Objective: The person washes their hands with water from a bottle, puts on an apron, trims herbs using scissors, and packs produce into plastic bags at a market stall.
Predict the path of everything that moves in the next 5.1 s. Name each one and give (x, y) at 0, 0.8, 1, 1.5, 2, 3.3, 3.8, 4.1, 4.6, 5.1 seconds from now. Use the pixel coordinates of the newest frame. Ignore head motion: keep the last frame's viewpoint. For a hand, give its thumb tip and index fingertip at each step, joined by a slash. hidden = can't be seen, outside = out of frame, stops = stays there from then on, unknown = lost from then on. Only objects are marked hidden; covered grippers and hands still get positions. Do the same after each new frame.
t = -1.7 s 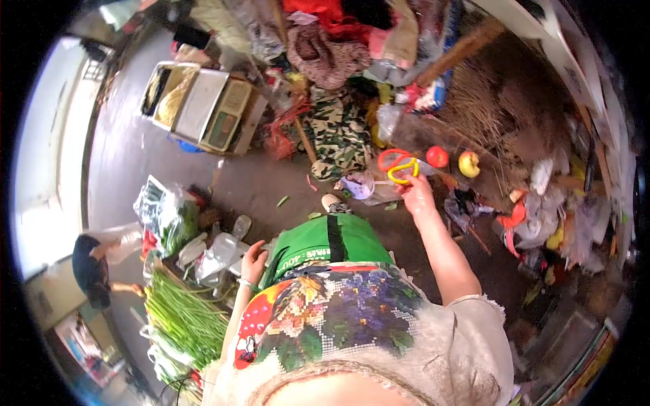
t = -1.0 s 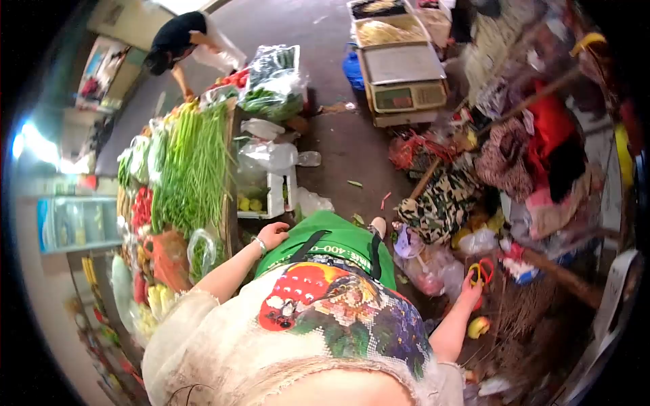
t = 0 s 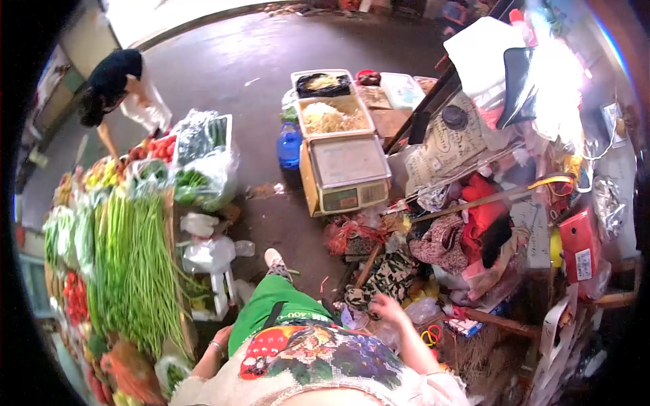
left hand: (235, 324)/(239, 325) (203, 283)/(206, 288) (217, 275)/(218, 275) (241, 258)/(238, 258) (221, 261)/(220, 265) (214, 265)/(219, 266) (214, 266)/(215, 267) (198, 258)/(200, 259) (204, 245)/(203, 248) (208, 243)/(206, 247)
right hand: (372, 308)/(375, 297) (469, 143)/(477, 140) (474, 143)/(479, 142) (402, 154)/(402, 153) (330, 160)/(330, 162) (268, 166)/(269, 167) (252, 152)/(252, 154) (240, 132)/(239, 134) (237, 130)/(236, 132) (225, 138)/(226, 141)

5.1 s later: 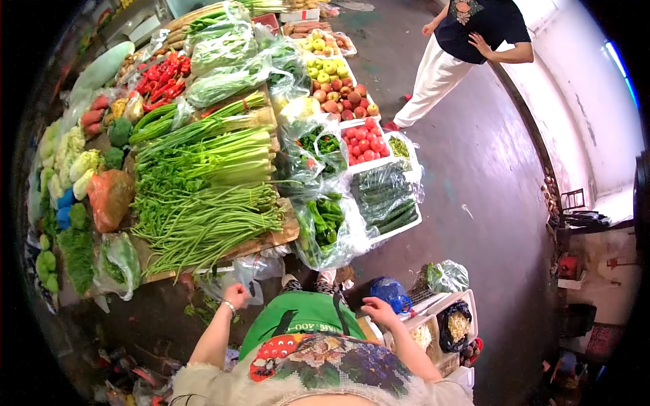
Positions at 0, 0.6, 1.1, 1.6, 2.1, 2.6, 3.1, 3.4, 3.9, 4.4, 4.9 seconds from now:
clear plastic bag: (248, 283) (234, 289) (235, 289) (241, 289) (246, 291) (245, 294) (239, 305) (238, 303) (241, 296) (240, 298) (251, 301)
left hand: (249, 297)/(245, 296) (246, 319)/(241, 319) (251, 326)/(250, 321) (245, 314)/(247, 313) (240, 315)/(241, 316) (229, 312)/(228, 314) (189, 302)/(190, 304) (178, 303)/(177, 304) (180, 290)/(188, 290) (185, 287)/(187, 283) (248, 306)/(249, 291)
right hand: (363, 308)/(363, 301) (318, 311)/(318, 304) (253, 306)/(254, 310) (251, 314)/(252, 313) (242, 324)/(252, 318) (262, 315)/(272, 312) (291, 305)/(297, 302) (312, 297)/(316, 295) (322, 290)/(322, 285) (297, 312)/(303, 283) (259, 322)/(258, 292)

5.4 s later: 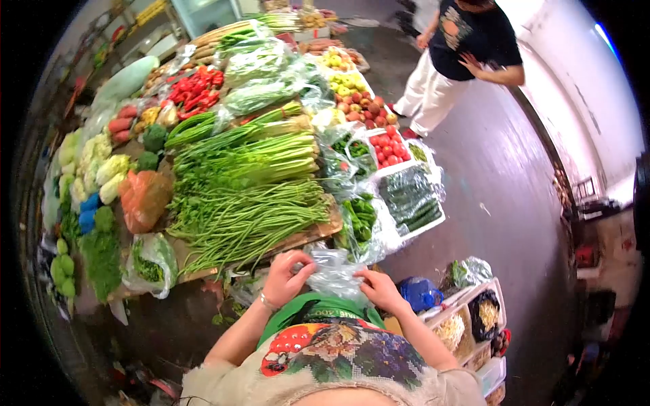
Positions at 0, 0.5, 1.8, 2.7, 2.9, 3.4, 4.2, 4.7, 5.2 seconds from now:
clear plastic bag: (333, 275) hidden (393, 271) (417, 180) (411, 151) (398, 142) (394, 149) stops
left hand: (314, 274)/(313, 259) (312, 379)/outside (310, 178)/(311, 158) (290, 133)/(288, 130) stops
right hand: (363, 285)/(356, 273) (379, 301)/(375, 289) (411, 271)/(413, 262) (434, 169)/(430, 170) (428, 141)/(424, 142) (413, 147)/(412, 148) (363, 130)/(371, 125) (358, 134)/(366, 129) (361, 205)/(361, 203)

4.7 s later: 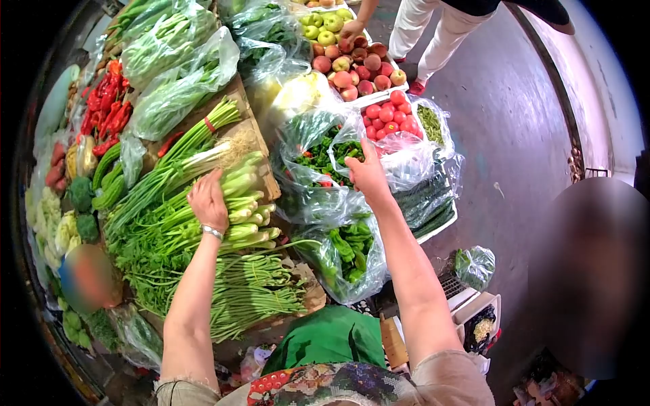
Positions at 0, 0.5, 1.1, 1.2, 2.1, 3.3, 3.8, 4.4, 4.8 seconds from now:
right hand: (347, 161)/(362, 140) (350, 273)/(352, 258) (338, 339)/(351, 324) (337, 340)/(349, 323) (341, 339)/(353, 323) (349, 342)/(353, 325) (343, 340)/(354, 325) stops

